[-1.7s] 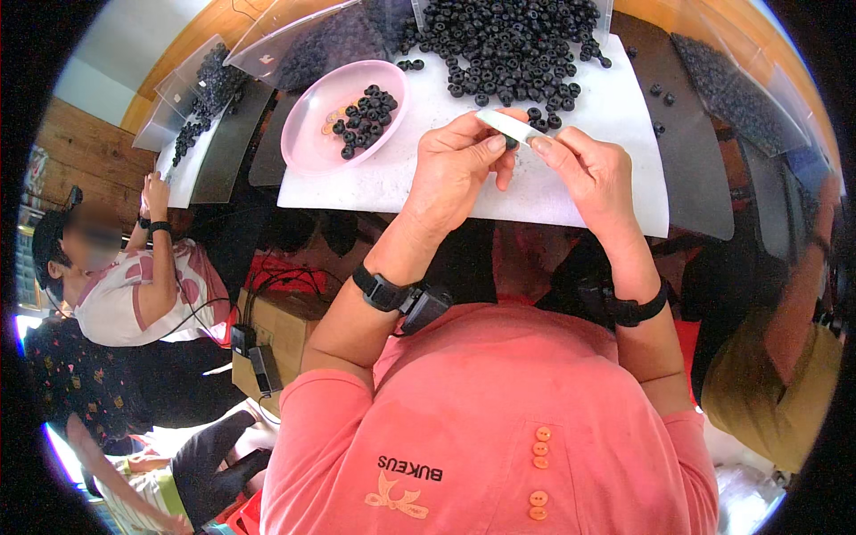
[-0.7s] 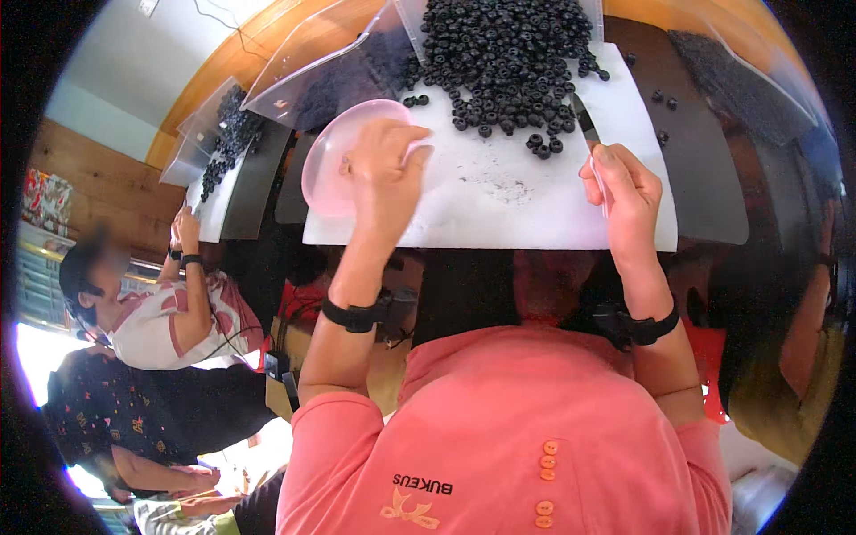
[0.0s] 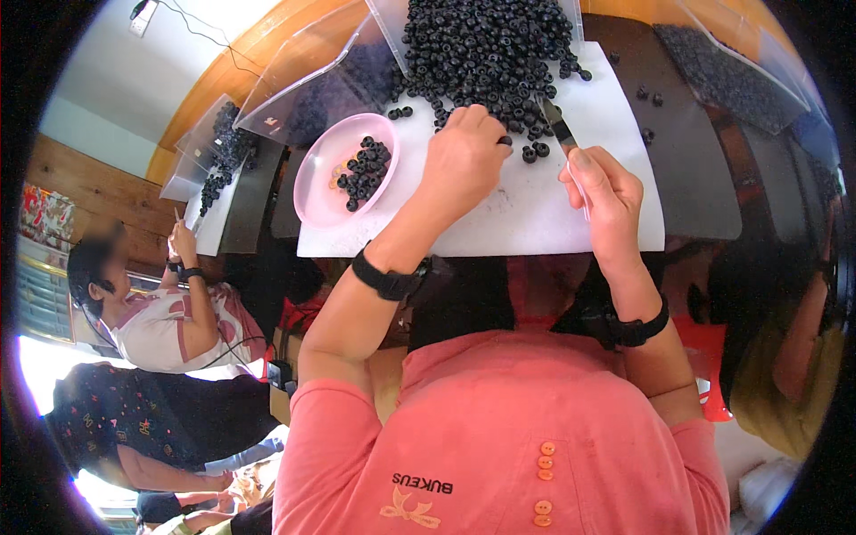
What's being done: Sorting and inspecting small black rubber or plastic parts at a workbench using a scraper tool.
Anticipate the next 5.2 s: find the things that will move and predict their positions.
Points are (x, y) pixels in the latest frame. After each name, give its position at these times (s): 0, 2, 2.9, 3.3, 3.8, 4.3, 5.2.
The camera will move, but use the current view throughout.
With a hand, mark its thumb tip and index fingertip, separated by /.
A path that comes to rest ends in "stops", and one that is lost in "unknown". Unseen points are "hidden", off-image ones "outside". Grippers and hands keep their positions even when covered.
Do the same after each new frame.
small scraper knife: (567, 143) (515, 167) (516, 182) (528, 163) (521, 172) (515, 184) (596, 150)
small black ring part: (504, 140) (503, 178) (502, 190) (496, 174) (494, 180) (496, 193) hidden
left hand: (504, 148)/(500, 138) (495, 177)/(509, 155) (496, 179)/(515, 158) (488, 176)/(505, 150) (485, 179)/(505, 152) (491, 178)/(508, 164) (352, 164)/(353, 147)
right hand: (575, 153)/(559, 169) (526, 173)/(550, 193) (527, 182)/(548, 197) (540, 170)/(549, 191) (533, 179)/(544, 194) (528, 187)/(553, 202) (606, 155)/(585, 179)

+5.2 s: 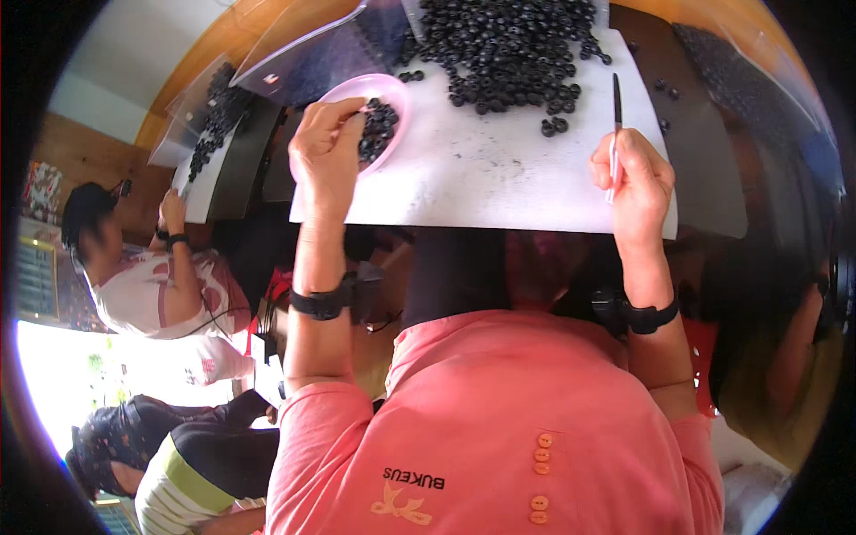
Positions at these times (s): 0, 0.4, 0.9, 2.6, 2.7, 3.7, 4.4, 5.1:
small scraper knife: (617, 130) (619, 130) (612, 131) (539, 135) (539, 135) (505, 141) (546, 127) (545, 134)
small black ring part: (547, 130) (549, 125) (501, 133) (511, 143) (512, 143) (496, 147) (523, 147) (514, 146)
left hand: (357, 124)/(361, 105) (548, 136)/(549, 115) (508, 142)/(502, 122) (502, 141)/(515, 138) (502, 142)/(515, 138) (472, 140)/(488, 120) (511, 144)/(530, 127) (504, 144)/(520, 133)
right hand: (626, 135)/(602, 157) (630, 133)/(618, 174) (621, 140)/(595, 149) (549, 140)/(571, 168) (547, 140)/(570, 168) (514, 150)/(539, 163) (555, 142)/(560, 164) (555, 141)/(571, 170)

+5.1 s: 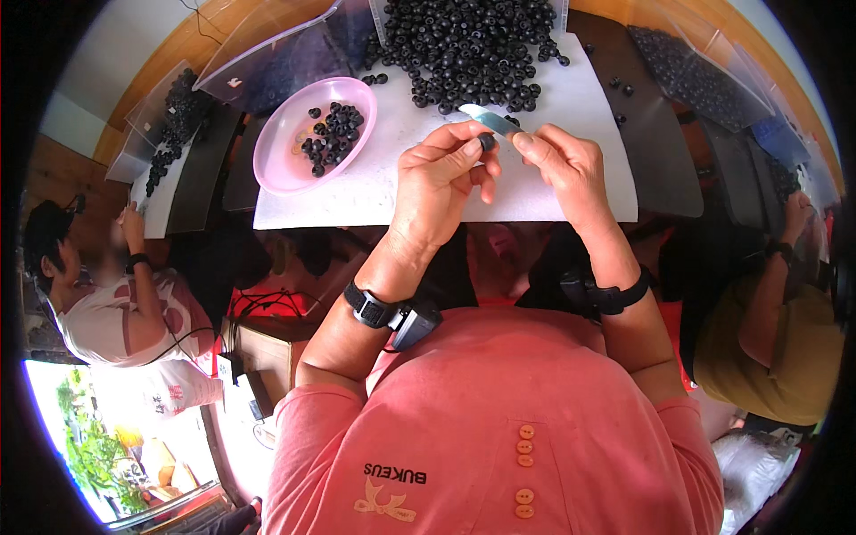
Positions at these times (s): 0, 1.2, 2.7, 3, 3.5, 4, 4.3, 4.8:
small scraper knife: (510, 131) (496, 141) (573, 121) (568, 124) (548, 120) (534, 115) (531, 114) (499, 124)
small black ring part: (512, 122) (512, 122) (512, 122) (511, 122) (464, 139) (460, 140) stops
left hand: (471, 141)/(486, 130) (473, 149)/(488, 129) (441, 129)/(443, 116) (503, 130)/(510, 116) (465, 147)/(464, 131) (462, 147)/(464, 125) (465, 149)/(463, 128) (463, 141)/(465, 129)
right hand: (520, 137)/(535, 164) (510, 145)/(535, 171) (580, 128)/(560, 151) (576, 129)/(554, 145) (557, 127)/(542, 146) (547, 120)/(545, 154) (544, 121)/(544, 153) (508, 130)/(524, 151)

